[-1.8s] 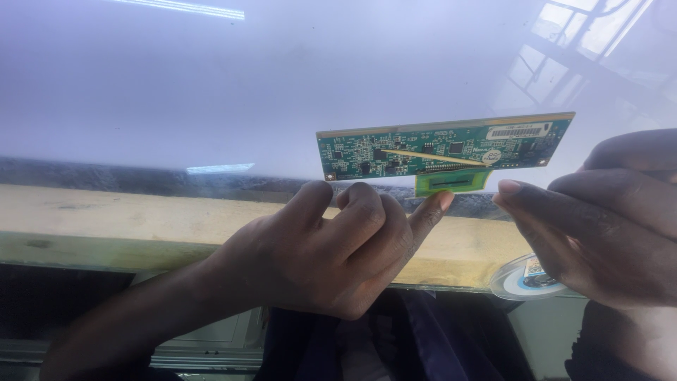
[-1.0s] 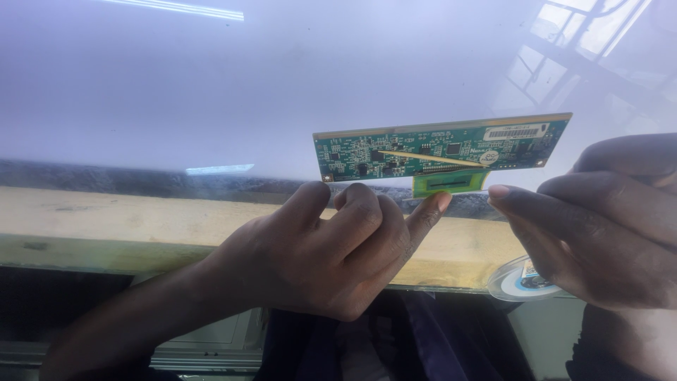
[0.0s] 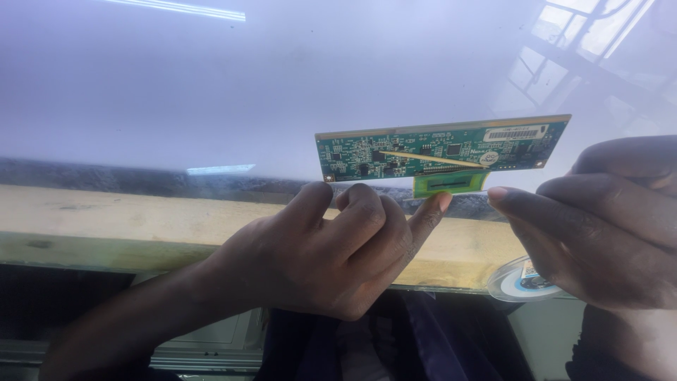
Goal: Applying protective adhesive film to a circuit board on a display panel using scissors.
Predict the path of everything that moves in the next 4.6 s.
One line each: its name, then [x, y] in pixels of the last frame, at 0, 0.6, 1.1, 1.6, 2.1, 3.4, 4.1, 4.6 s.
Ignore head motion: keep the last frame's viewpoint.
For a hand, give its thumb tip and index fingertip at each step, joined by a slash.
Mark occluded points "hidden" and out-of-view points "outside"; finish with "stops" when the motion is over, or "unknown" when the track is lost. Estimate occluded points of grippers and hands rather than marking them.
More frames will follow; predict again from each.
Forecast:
left hand: [391, 212]/[450, 194] [394, 210]/[450, 197] [395, 196]/[463, 194] [395, 200]/[470, 197] [399, 186]/[476, 192] [400, 180]/[489, 187] [403, 164]/[434, 177] [346, 228]/[357, 226]
right hand: [505, 187]/[496, 196] [505, 194]/[499, 196] [503, 199]/[503, 200] [502, 201]/[504, 200] [503, 200]/[506, 199] [505, 200]/[506, 197] [531, 205]/[533, 205] [507, 202]/[521, 187]

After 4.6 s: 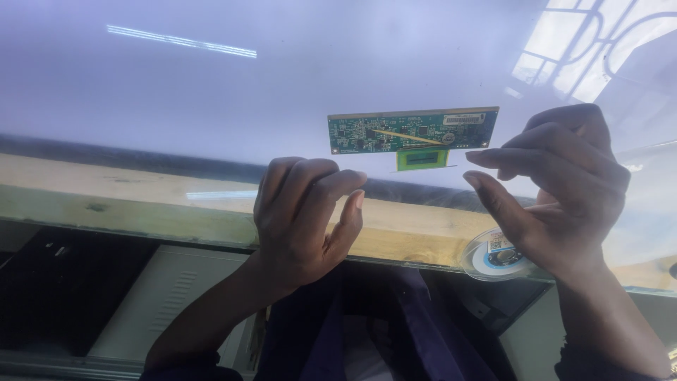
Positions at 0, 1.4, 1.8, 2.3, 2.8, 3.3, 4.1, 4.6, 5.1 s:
small green and yellow flex film chip: [422, 160] [425, 168] [431, 169] [460, 207] [438, 239] [433, 244] [477, 331] [469, 342] [500, 300]
left hand: [349, 186]/[357, 182] [326, 195]/[339, 189] [327, 194]/[339, 189] [342, 217]/[349, 205] [425, 279]/[420, 249] [423, 264]/[418, 259] [428, 337]/[427, 331] [451, 374]/[435, 346] [415, 340]/[426, 329]
right hand: [466, 169]/[477, 160] [459, 156]/[467, 176] [462, 163]/[472, 181] [493, 215]/[502, 221] [470, 258]/[475, 257] [447, 264]/[463, 244] [502, 364]/[506, 364] outside/[498, 375] [549, 304]/[532, 323]

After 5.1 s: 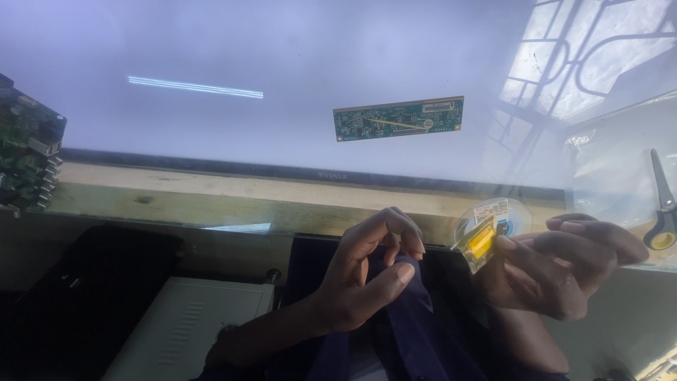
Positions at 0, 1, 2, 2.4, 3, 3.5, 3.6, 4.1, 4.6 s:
small green and yellow flex film chip: [479, 244] [421, 197] stops
clear and blue adhesive film spool: [494, 226] [494, 226] [535, 254] [535, 255] outside outside outside outside outside
clear plastic bag: [619, 169] [619, 169] [619, 169] [619, 169] outside outside outside outside outside
left hand: [409, 269]/[417, 257] [361, 205]/[371, 196] [636, 186]/[665, 121] [594, 151]/[605, 118] outside outside outside outside outside
right hand: [514, 235]/[502, 253] [443, 219]/[437, 232] [538, 266]/[601, 248] [490, 273]/[596, 248] outside outside outside outside outside

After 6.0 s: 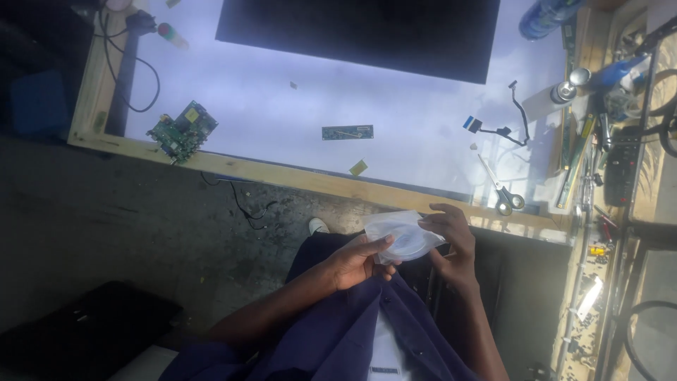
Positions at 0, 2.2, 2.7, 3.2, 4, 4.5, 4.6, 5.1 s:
clear and blue adhesive film spool: [404, 240] outside hidden hidden hidden hidden hidden hidden
clear plastic bag: [402, 236] outside hidden hidden hidden hidden hidden hidden
long green strip with blade tip: hidden hidden hidden hidden hidden [573, 179] [566, 187] [411, 169]
right hand: [414, 244]/[420, 225] outside outside unknown

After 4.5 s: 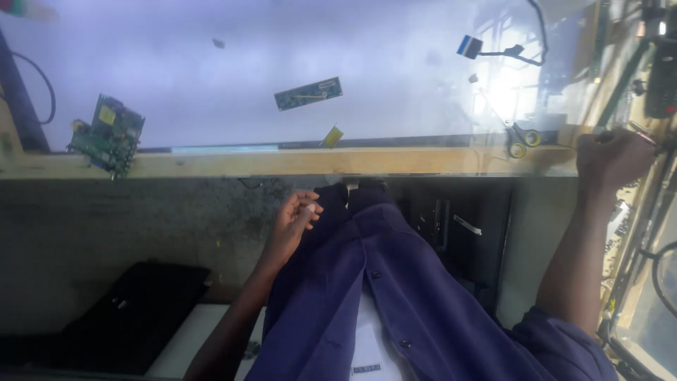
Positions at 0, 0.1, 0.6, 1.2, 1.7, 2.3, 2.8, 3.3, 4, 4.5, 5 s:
long green strip with blade tip: [621, 90] [612, 106] [410, 133] [380, 124] [373, 113] [371, 111] [373, 112] [372, 114] [372, 114] [376, 119] [374, 114]
left hand: [312, 206]/[318, 200] [311, 194]/[316, 188] [316, 149]/[319, 143] [316, 140]/[314, 137] [314, 137]/[321, 123] [314, 133]/[318, 119] stops
right hand: [595, 146]/[598, 139] [589, 157]/[594, 155] [379, 168]/[383, 166] [341, 143]/[352, 147] [338, 120]/[350, 127] [337, 120]/[348, 127] [340, 119]/[351, 125] [339, 121]/[351, 125] [340, 119]/[352, 124] [342, 123]/[353, 127] [342, 118]/[353, 123]

